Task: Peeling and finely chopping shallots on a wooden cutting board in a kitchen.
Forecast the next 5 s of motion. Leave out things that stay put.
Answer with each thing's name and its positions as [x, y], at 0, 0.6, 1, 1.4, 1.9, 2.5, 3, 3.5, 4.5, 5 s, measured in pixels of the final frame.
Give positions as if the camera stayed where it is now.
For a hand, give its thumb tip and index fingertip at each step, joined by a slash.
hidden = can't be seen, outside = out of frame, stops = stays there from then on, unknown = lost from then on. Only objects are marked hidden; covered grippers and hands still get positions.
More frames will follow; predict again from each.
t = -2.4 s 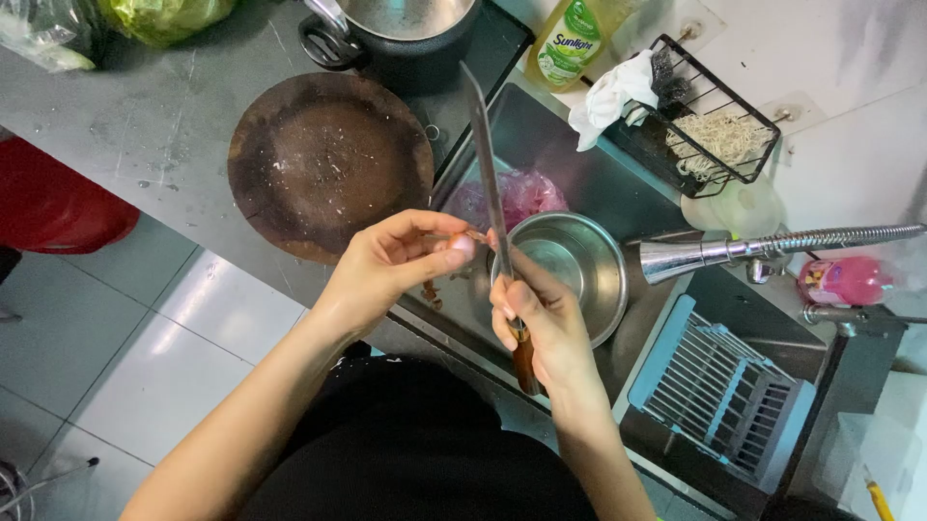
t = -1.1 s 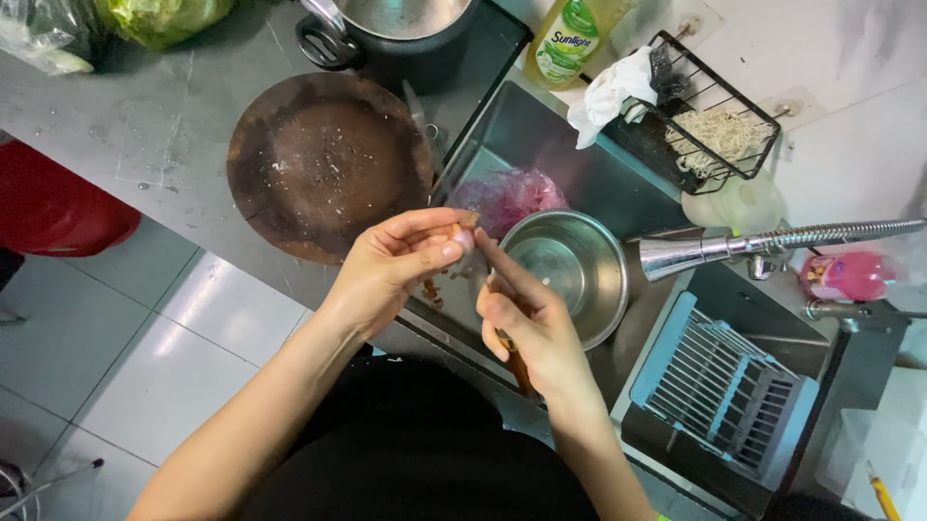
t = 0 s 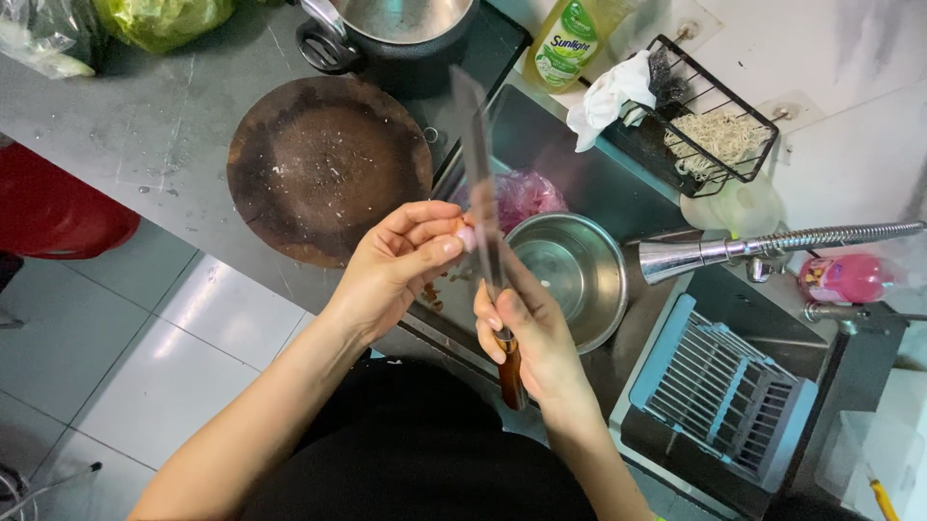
cleaver knife with wooden handle: [487, 239] [512, 232] [508, 233] [448, 234] [458, 230] [486, 226] [499, 230] [501, 240] [513, 249] [522, 281]
pink shallot: [465, 237] [462, 229] [457, 222] [465, 228] [474, 242] [484, 265] [482, 247] [485, 244] [443, 208] [460, 244]
left hand: [446, 242]/[453, 211] [443, 234]/[459, 212] [434, 225]/[451, 204] [450, 248]/[453, 214] [465, 261]/[463, 233] [486, 273]/[471, 261] [481, 259]/[466, 247] [479, 259]/[475, 221] [428, 209]/[454, 195] [451, 251]/[456, 248]
right hand: [513, 295]/[485, 234] [533, 283]/[496, 239] [522, 283]/[506, 237] [475, 305]/[497, 223] [491, 321]/[505, 227] [506, 305]/[505, 258] [523, 308]/[494, 243] [523, 295]/[503, 242] [541, 254]/[494, 271] [550, 285]/[485, 280]

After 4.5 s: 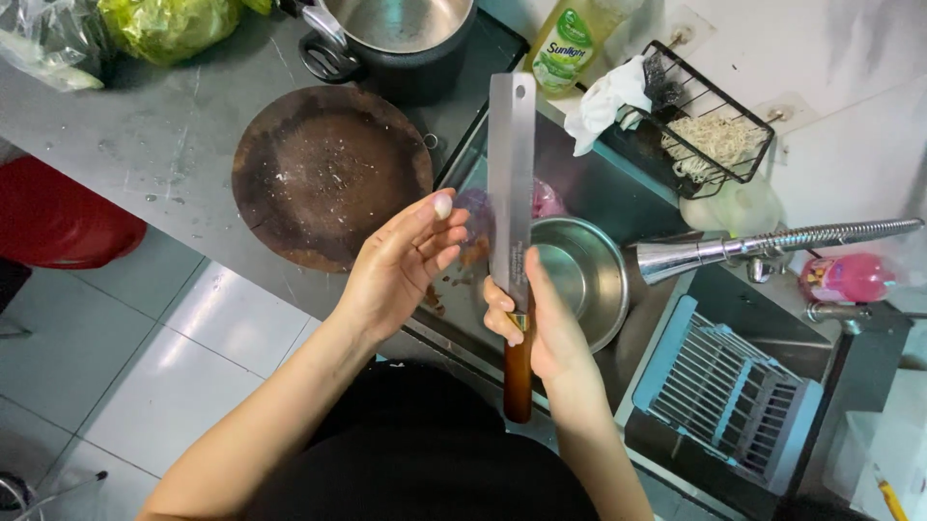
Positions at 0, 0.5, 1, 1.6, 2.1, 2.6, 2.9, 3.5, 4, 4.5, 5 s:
cleaver knife with wooden handle: [511, 246] [521, 278] [587, 335] [568, 335] [460, 275] [455, 267] [457, 267] [485, 255] [559, 247] [529, 271] [532, 273]
pink shallot: [442, 207] [459, 244] [491, 284] hidden hidden hidden hidden hidden hidden hidden hidden
left hand: [426, 208]/[452, 194] [451, 251]/[455, 248] [496, 291]/[492, 275] [482, 270]/[481, 256] [457, 272]/[457, 272] [450, 260]/[454, 252] [453, 256]/[457, 251] [491, 257]/[493, 245] [570, 242]/[562, 230] [533, 270]/[521, 263] [536, 262]/[524, 265]
right hand: [539, 251]/[493, 269] [549, 282]/[485, 279] [604, 350]/[575, 357] [575, 358]/[590, 342] [530, 285]/[543, 265] [504, 291]/[504, 292] [517, 252]/[532, 248] [629, 257]/[622, 255] [708, 260]/[715, 246] [566, 243]/[550, 241] [577, 260]/[563, 258]

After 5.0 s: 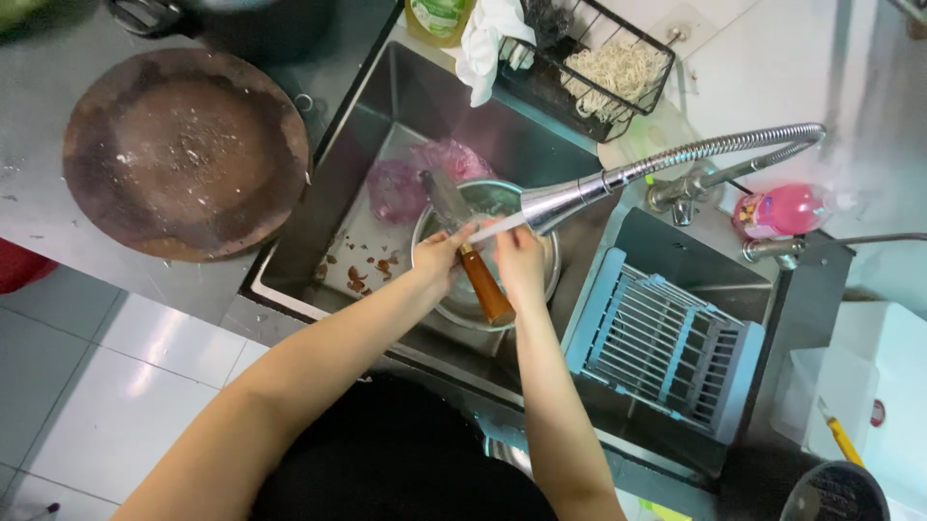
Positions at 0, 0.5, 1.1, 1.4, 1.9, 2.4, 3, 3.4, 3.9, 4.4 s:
cleaver knife with wooden handle: [465, 243] [466, 251] [416, 231] [416, 230] [432, 237] [461, 237] [465, 254] [449, 268] [336, 258] [189, 188]
left hand: [467, 231]/[456, 236] [445, 194]/[441, 205] [418, 230]/[413, 223] [414, 230]/[418, 223] [430, 237]/[431, 228] [459, 243]/[460, 234] [474, 243]/[474, 234] [452, 250]/[459, 259] [342, 262]/[366, 235] [188, 199]/[178, 165]
right hand: [499, 223]/[487, 223] [477, 302]/[491, 298] [464, 206]/[456, 201] [486, 190]/[484, 217] [489, 202]/[482, 214] [501, 214]/[477, 214] [693, 209]/[693, 207] [764, 213]/[749, 191] [420, 223]/[415, 216] [269, 136]/[262, 113]

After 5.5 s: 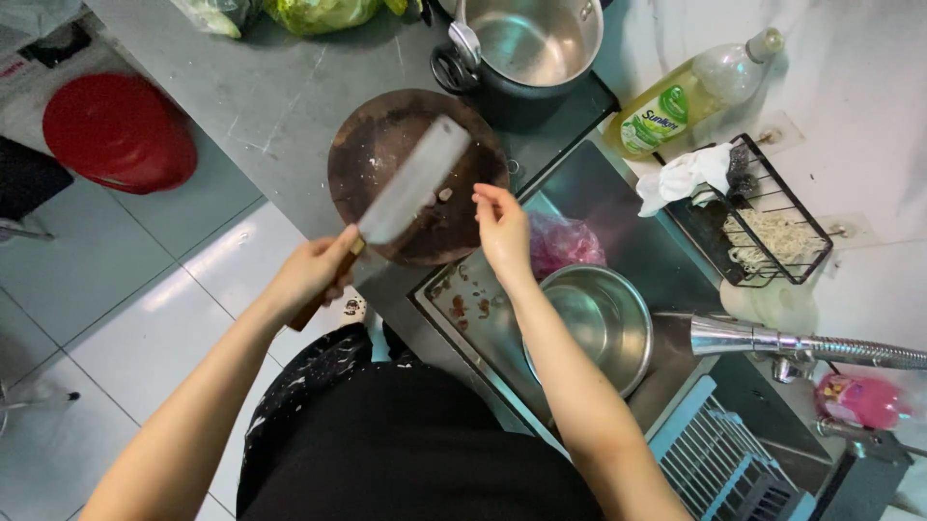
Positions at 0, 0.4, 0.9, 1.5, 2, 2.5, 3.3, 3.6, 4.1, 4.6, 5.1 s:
cleaver knife with wooden handle: [384, 217] [390, 237] [393, 234] [390, 242] [459, 247] [486, 275] [485, 236] [487, 251] [505, 254] [491, 245] [496, 245]
left hand: [355, 228]/[364, 257] [366, 250]/[357, 288] [365, 248]/[354, 283] [365, 250]/[357, 290] [436, 285]/[444, 270] [405, 199]/[410, 178] [402, 212]/[404, 194] [419, 213]/[417, 200] [458, 205]/[459, 191] [436, 207]/[432, 201] [464, 206]/[455, 201]
right hand: [479, 198]/[475, 186] [482, 58]/[478, 125] [462, 61]/[457, 107] [410, 144]/[411, 174] [451, 275]/[447, 269] [483, 322]/[472, 319] [495, 291]/[506, 278] [496, 291]/[487, 298] [509, 289]/[495, 294] [495, 282]/[508, 277] [500, 292]/[492, 294]

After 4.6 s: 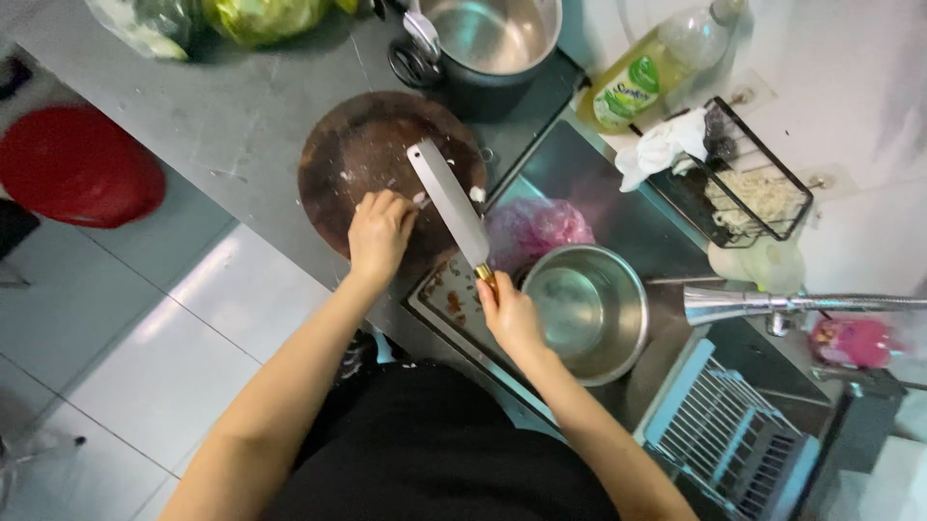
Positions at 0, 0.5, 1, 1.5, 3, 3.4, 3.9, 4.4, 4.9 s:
cleaver knife with wooden handle: [472, 243] [477, 245] [421, 220] [424, 214] [432, 207] [406, 212] [387, 224] [468, 243] [448, 259]
left hand: [411, 213]/[406, 207] [439, 210]/[429, 207] [420, 223]/[425, 227] [423, 219]/[426, 231] [433, 216]/[438, 218] [404, 215]/[408, 218] [383, 224]/[388, 228] [396, 244]/[392, 217] [345, 223]/[339, 211]
right hand: [481, 280]/[494, 273] [487, 292]/[480, 293] [535, 220]/[533, 214] [526, 216]/[529, 213] [552, 328]/[547, 328] [557, 259]/[556, 255] [442, 182]/[443, 160] [481, 295]/[486, 280] [473, 299]/[476, 290]

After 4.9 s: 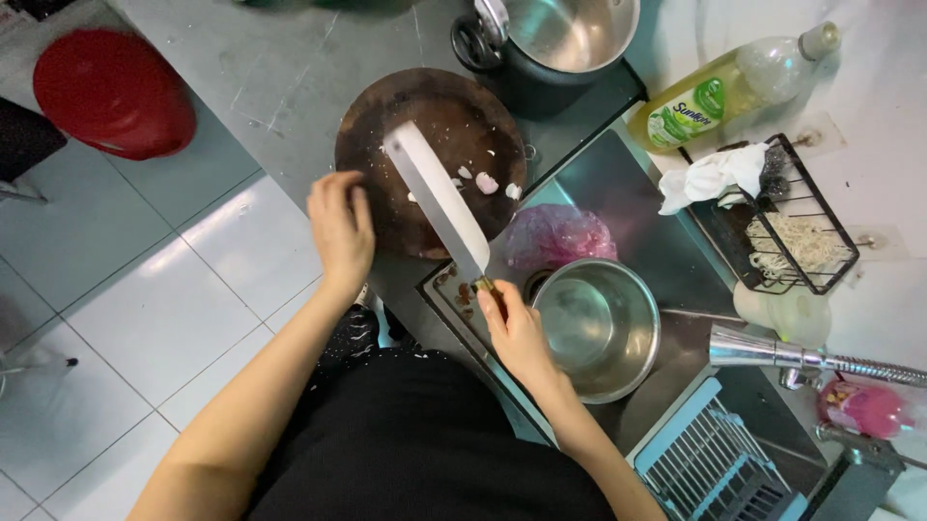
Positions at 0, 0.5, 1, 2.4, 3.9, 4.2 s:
cleaver knife with wooden handle: [463, 249] [463, 234] [503, 233] [485, 231] [477, 240] [476, 238]
pink shallot: [487, 182] [487, 182] [487, 182] [449, 182] stops
left hand: [360, 191]/[356, 177] [375, 190]/[339, 155] [407, 206]/[402, 169] [455, 196]/[452, 170] [449, 186]/[447, 163] [445, 185]/[445, 168]
right hand: [483, 297]/[487, 288] [475, 281]/[478, 302] [502, 275]/[499, 285] [492, 264]/[498, 276] [490, 282]/[502, 286] [490, 282]/[501, 285]

